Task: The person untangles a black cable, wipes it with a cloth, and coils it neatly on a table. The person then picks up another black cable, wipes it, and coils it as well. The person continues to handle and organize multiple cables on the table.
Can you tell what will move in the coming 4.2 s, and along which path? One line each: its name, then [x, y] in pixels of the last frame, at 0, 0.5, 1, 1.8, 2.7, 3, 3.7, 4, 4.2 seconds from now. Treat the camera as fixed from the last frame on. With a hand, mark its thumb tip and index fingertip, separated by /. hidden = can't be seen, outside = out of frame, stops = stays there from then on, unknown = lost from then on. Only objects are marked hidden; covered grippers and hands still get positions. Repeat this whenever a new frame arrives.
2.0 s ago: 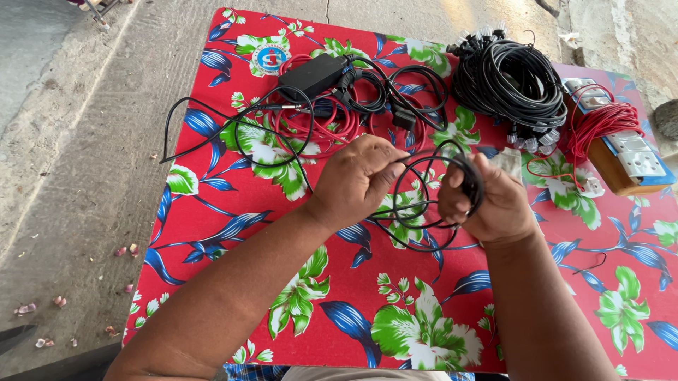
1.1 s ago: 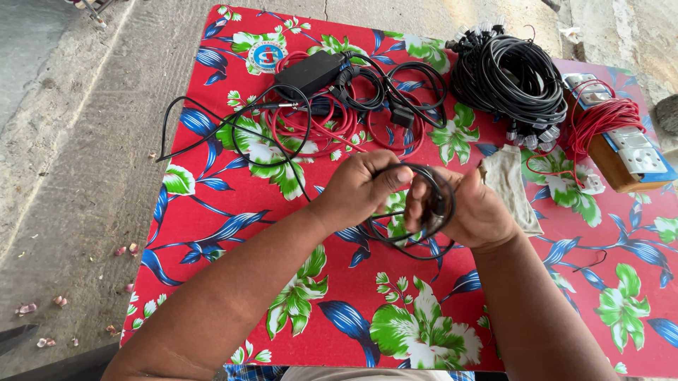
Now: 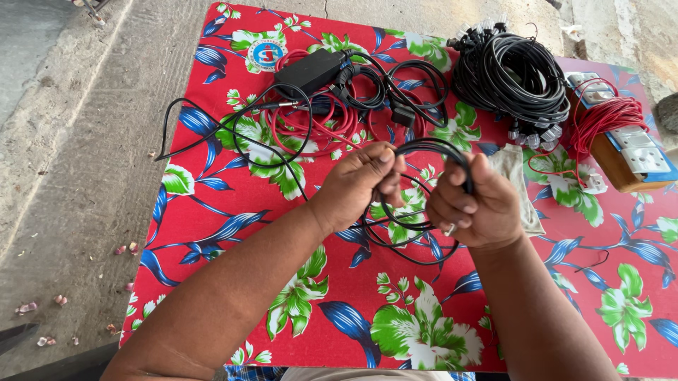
black audio cable with metal jack plugs: [426, 182] [508, 135] [519, 135] [489, 145] [411, 206] [410, 203] [421, 190] [465, 163] [479, 154]
left hand: [388, 151]/[401, 168] [413, 218]/[394, 179] [422, 248]/[392, 219] [409, 179]/[419, 174] [390, 150]/[389, 156] [379, 145]/[380, 152] [389, 157]/[391, 155] [395, 226]/[384, 198] [355, 234]/[340, 212]
right hand: [488, 157]/[465, 180] [599, 131]/[570, 152] [624, 135]/[592, 156] [585, 145]/[555, 168] [455, 199]/[444, 206] [435, 187]/[431, 199] [455, 158]/[454, 150] [517, 136]/[509, 140] [529, 131]/[521, 138]

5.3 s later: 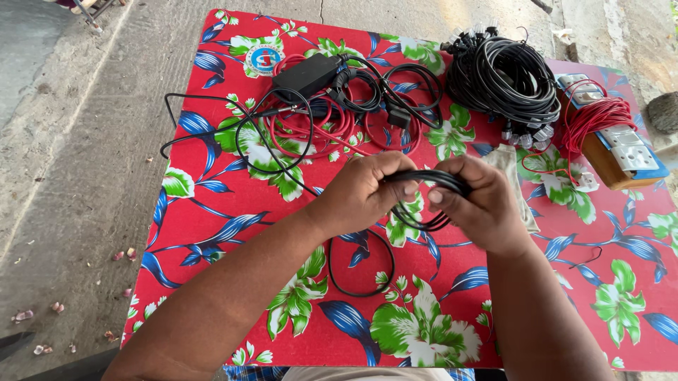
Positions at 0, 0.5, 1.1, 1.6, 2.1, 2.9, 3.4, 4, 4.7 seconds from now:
black audio cable with metal jack plugs: [422, 193] [421, 189] [406, 196] [408, 196] [421, 192] [406, 183] [415, 187] [422, 177] [467, 154]
left hand: [417, 188]/[412, 186] [393, 154]/[394, 154] [371, 133]/[368, 135] [364, 128]/[362, 132] [400, 210]/[413, 181] [388, 158]/[394, 166] [401, 184]/[406, 183] [390, 168]/[388, 195] [399, 186]/[390, 157]
right hand: [431, 193]/[435, 183] [456, 179]/[443, 178] [435, 194]/[427, 192] [433, 195]/[426, 193] [452, 202]/[445, 190] [469, 157]/[417, 165] [460, 171]/[442, 177] [492, 163]/[467, 179] [541, 143]/[520, 159]

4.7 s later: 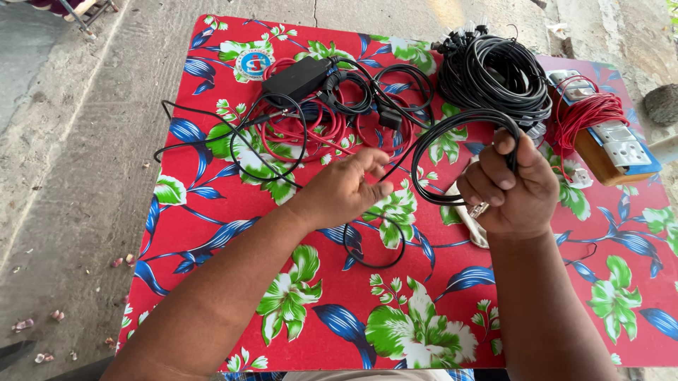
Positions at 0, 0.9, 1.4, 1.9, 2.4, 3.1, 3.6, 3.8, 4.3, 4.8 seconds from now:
black audio cable with metal jack plugs: [458, 153] [484, 134] [479, 133] [432, 165] [406, 207] [402, 209] [399, 204] [398, 201] [408, 192] [436, 168]
left hand: [391, 187]/[382, 159] [372, 238]/[378, 221] [369, 258]/[366, 253] [417, 195]/[426, 183] [404, 178]/[392, 183] [389, 166]/[401, 187] [390, 169]/[394, 183] [387, 165]/[392, 179] [378, 171]/[402, 185] [391, 180]/[393, 152]
right hand: [530, 140]/[509, 158] [555, 130]/[528, 142] [542, 134]/[515, 143] [473, 151]/[455, 160] [434, 189]/[416, 206] [433, 187]/[416, 200] [435, 177]/[406, 188] [449, 175]/[408, 187] [475, 156]/[448, 177] [510, 141]/[484, 157]

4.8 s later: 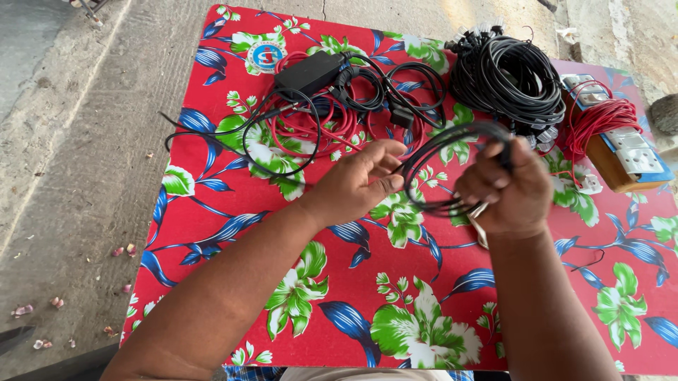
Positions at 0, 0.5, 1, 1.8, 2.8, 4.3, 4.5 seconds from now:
black audio cable with metal jack plugs: [447, 167] [515, 133] [489, 141] [483, 143] [419, 179] [427, 202] [423, 198]
left hand: [401, 178]/[403, 150] [372, 164]/[379, 155] [399, 205]/[394, 198] [404, 216]/[395, 212] [432, 213]/[416, 199] [420, 203]/[414, 195] [423, 209]/[411, 158]
right hand: [524, 143]/[496, 158] [601, 128]/[575, 136] [566, 136]/[528, 138] [550, 141]/[513, 142] [434, 181]/[424, 195] [440, 200]/[425, 207] [461, 196]/[439, 205]

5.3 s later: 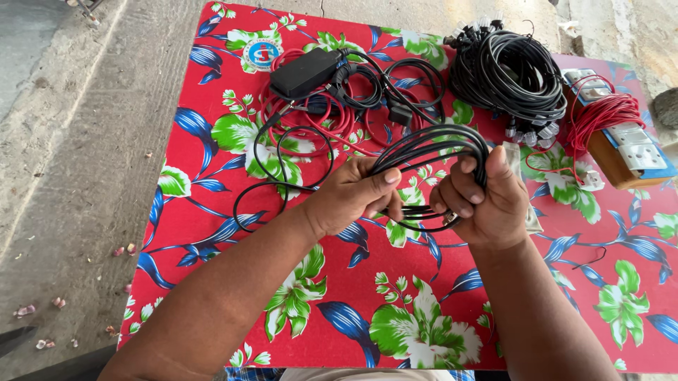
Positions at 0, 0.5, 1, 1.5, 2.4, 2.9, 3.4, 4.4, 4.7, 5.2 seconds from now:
black audio cable with metal jack plugs: [426, 171] [409, 193] [411, 192] [431, 181] [438, 163] [468, 153] [532, 128] [422, 210] [419, 212] [413, 200]
left hand: [394, 174]/[390, 194] [381, 152]/[390, 177] [369, 144]/[393, 156] [370, 138]/[379, 143] [398, 175]/[405, 177] [418, 215]/[407, 192] [384, 197]/[386, 190] [417, 212]/[416, 191] [422, 200]/[409, 188] [413, 198]/[415, 174]
right hand: [506, 151]/[470, 169] [468, 156]/[430, 189] [470, 158]/[439, 182] [499, 144]/[460, 168] [511, 140]/[483, 158] [554, 143]/[524, 161] [620, 126]/[583, 130] [421, 180]/[413, 195] [421, 189]/[408, 201] [427, 207]/[418, 214]

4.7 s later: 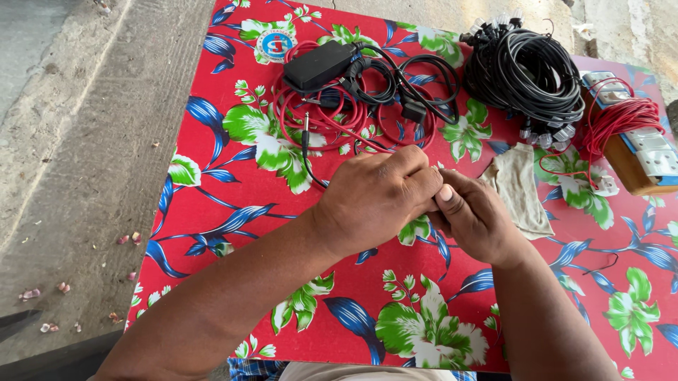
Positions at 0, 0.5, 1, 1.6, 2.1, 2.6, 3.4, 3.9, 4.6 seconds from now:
black audio cable with metal jack plugs: [434, 212] [429, 199] [527, 172] [574, 139] [576, 135] [527, 142] [447, 235] [424, 217] [499, 165]
left hand: [438, 199]/[427, 186] [429, 197]/[433, 172] [405, 156]/[404, 147] [387, 166]/[398, 141] [407, 199]/[438, 179] [431, 207]/[436, 199] [455, 237]/[454, 205] [443, 192]/[431, 179] [413, 181]/[415, 167]
right hand: [437, 188]/[422, 200] [442, 206]/[432, 214] [642, 163]/[598, 179] outside/[641, 170] [677, 160]/[626, 163] [611, 139]/[563, 147] [461, 198]/[431, 206] [469, 225]/[437, 222] [592, 151]/[552, 168]

